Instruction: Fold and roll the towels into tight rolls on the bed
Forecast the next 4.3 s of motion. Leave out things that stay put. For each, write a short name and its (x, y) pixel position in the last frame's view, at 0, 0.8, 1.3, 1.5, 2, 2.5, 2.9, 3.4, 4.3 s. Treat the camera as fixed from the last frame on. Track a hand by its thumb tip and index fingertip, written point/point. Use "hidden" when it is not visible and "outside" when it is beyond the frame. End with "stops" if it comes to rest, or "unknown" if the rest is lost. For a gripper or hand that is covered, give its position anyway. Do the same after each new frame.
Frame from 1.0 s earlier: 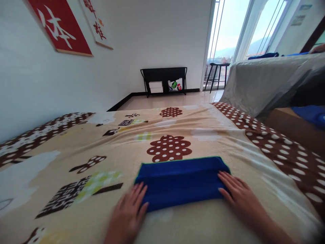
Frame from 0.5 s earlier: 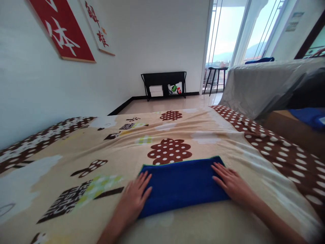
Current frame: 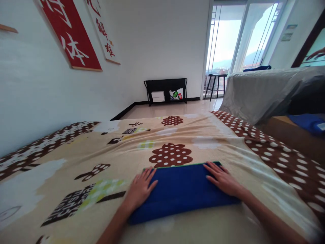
blue towel with green trim: (183, 190) (184, 189) (183, 187) (183, 187) (183, 186) (182, 188) (184, 189) (185, 182) (225, 186)
left hand: (157, 182)/(160, 170) (135, 209)/(146, 199) (157, 211)/(160, 192) (157, 210)/(159, 190) (138, 202)/(142, 186) (131, 208)/(139, 197) (174, 197)/(177, 181) (158, 196)/(158, 181) unknown
right hand: (205, 179)/(201, 168) (232, 193)/(223, 186) (214, 200)/(210, 180) (217, 196)/(214, 178) (228, 191)/(222, 177) (233, 191)/(224, 184) (200, 197)/(190, 182) (216, 188)/(209, 174) (199, 120)/(204, 105)

